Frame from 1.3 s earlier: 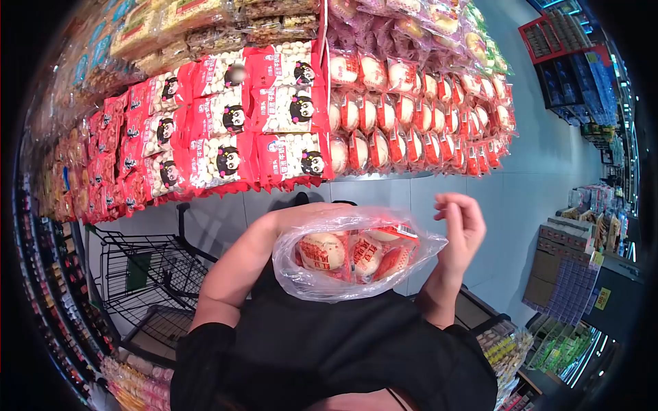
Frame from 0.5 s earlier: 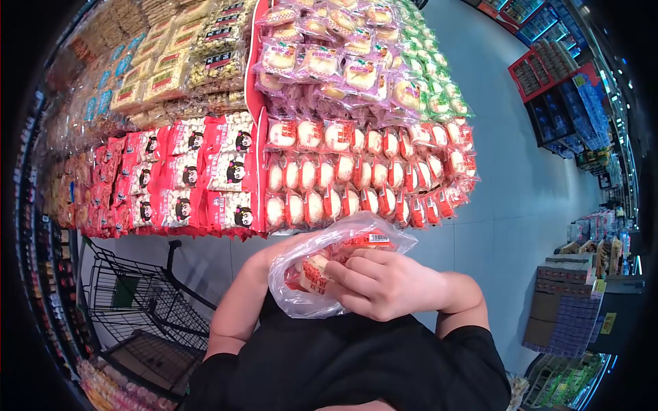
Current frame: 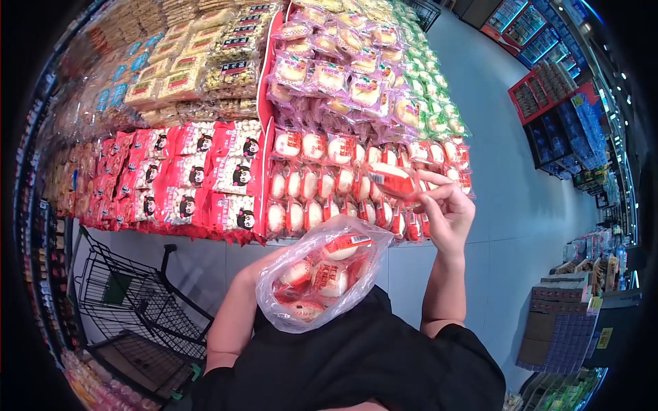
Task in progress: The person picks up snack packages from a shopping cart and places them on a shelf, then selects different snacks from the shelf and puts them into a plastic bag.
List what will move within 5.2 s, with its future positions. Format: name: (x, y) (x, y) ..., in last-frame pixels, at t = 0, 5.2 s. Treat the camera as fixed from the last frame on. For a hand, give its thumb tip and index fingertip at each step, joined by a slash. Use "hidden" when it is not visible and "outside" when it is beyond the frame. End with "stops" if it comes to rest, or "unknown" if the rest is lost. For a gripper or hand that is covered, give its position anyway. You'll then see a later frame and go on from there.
white bun in red wrapper: (393, 181) (366, 154)
right hand: (422, 195)/(426, 197) (347, 298)/(334, 285)

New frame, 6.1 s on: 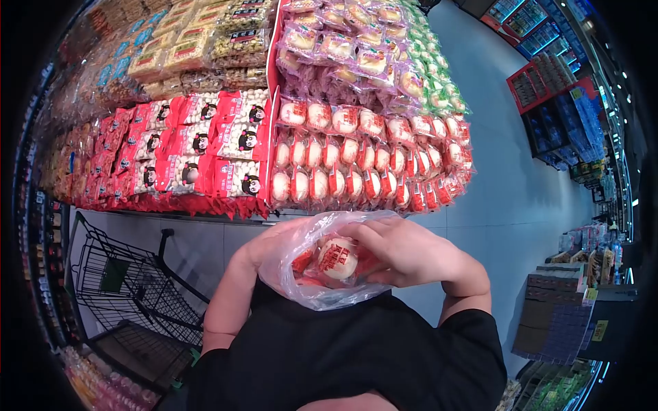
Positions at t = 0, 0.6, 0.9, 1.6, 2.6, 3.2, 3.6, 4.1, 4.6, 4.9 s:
clear plastic bag of buns: (322, 262) (320, 256) (327, 252) (316, 246) (309, 255) (308, 258) (305, 261) (311, 259) (303, 258) (302, 253)
white bun in red wrapper: hidden (365, 255) (369, 162) (324, 141) (292, 151) (288, 148) stops
white bun in red wrapper: hidden hidden hidden hidden hidden hidden hidden hidden (332, 235) (324, 217)
left hand: (309, 231)/(327, 222) (288, 239)/(313, 220) (293, 238)/(317, 219) (284, 238)/(306, 218) (274, 257)/(299, 229) (272, 258)/(300, 230) (290, 255)/(309, 231) (295, 242)/(315, 225) (287, 242)/(310, 222) (284, 240)/(304, 218)
right hand: (376, 276)/(344, 231) (386, 261)/(364, 232) (380, 185)/(373, 154) (328, 138)/(330, 123) (301, 174)/(304, 165) (308, 163)/(311, 156) (331, 272)/(298, 254) (336, 283)/(323, 238) (335, 248)/(335, 205) (330, 237)/(332, 191)

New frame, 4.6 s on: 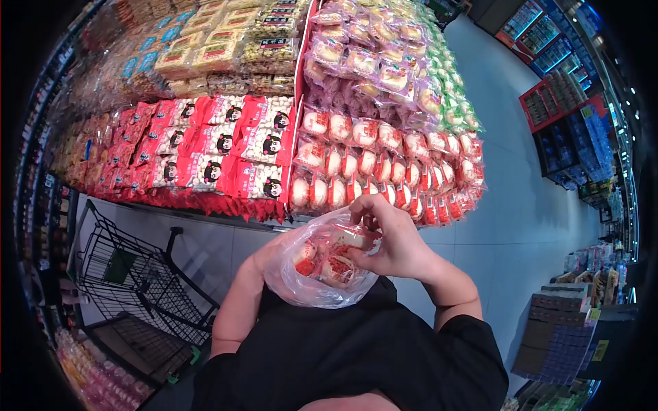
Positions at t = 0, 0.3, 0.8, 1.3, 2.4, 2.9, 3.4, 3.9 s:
white bun in red wrapper: (352, 239) (345, 223) (346, 234) (359, 172) (357, 161) (338, 156) (343, 159) (343, 159)
right hand: (353, 253)/(356, 211) (349, 242)/(354, 198) (360, 245)/(339, 210) (373, 190)/(366, 185) (364, 181)/(368, 155) (340, 171)/(343, 149) (349, 247)/(347, 230) (356, 260)/(344, 233)

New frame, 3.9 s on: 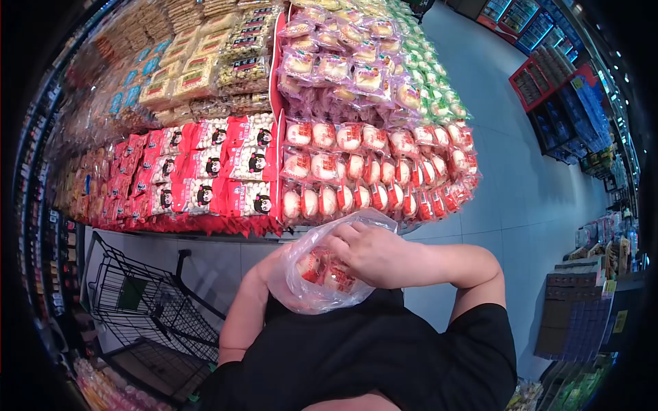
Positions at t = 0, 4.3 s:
right hand: (349, 266)/(333, 240) (352, 281)/(328, 260)

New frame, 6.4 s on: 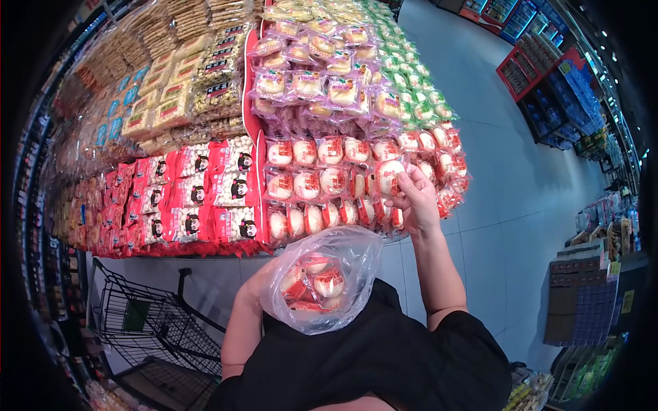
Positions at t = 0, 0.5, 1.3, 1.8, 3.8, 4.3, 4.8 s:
clear plastic bag of buns: (321, 281) (322, 285) (322, 291) (311, 298) hidden hidden (310, 289)
white bun in red wrapper: (390, 178) (366, 182) (360, 183) stops
left hand: (303, 260)/(320, 253) (301, 265)/(320, 256) (300, 270)/(318, 263) (296, 281)/(314, 260) unknown
right hand: (398, 174)/(396, 164) (367, 181)/(371, 166) (367, 196)/(362, 171) (336, 302)/(320, 282) (341, 272)/(352, 271) (348, 233)/(351, 235) (325, 262)/(338, 241)

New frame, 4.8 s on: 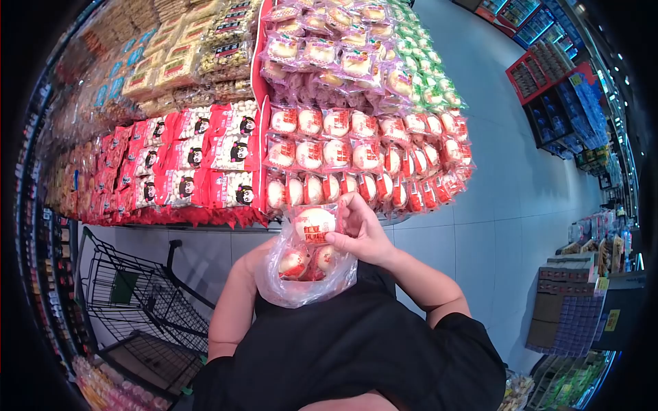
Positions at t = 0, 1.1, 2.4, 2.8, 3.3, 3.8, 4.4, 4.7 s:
white bun in red wrapper: (315, 225) (396, 160) stops
white bun in red wrapper: hidden hidden (301, 273) (328, 206) (359, 159) (350, 160) (293, 194) (282, 189)
left hand: (302, 248)/(323, 235) (288, 258)/(314, 248) (305, 258)/(322, 246) (302, 244)/(320, 241) (301, 249)/(320, 238) (292, 252)/(316, 244) (293, 278)/(313, 266) (290, 276)/(310, 264)
right hand: (325, 232)/(340, 212) (396, 154)/(414, 148) (312, 278)/(289, 262) (340, 220)/(341, 186) (357, 174)/(382, 149) (356, 181)/(348, 178) (304, 209)/(296, 202) (287, 206)/(278, 196)

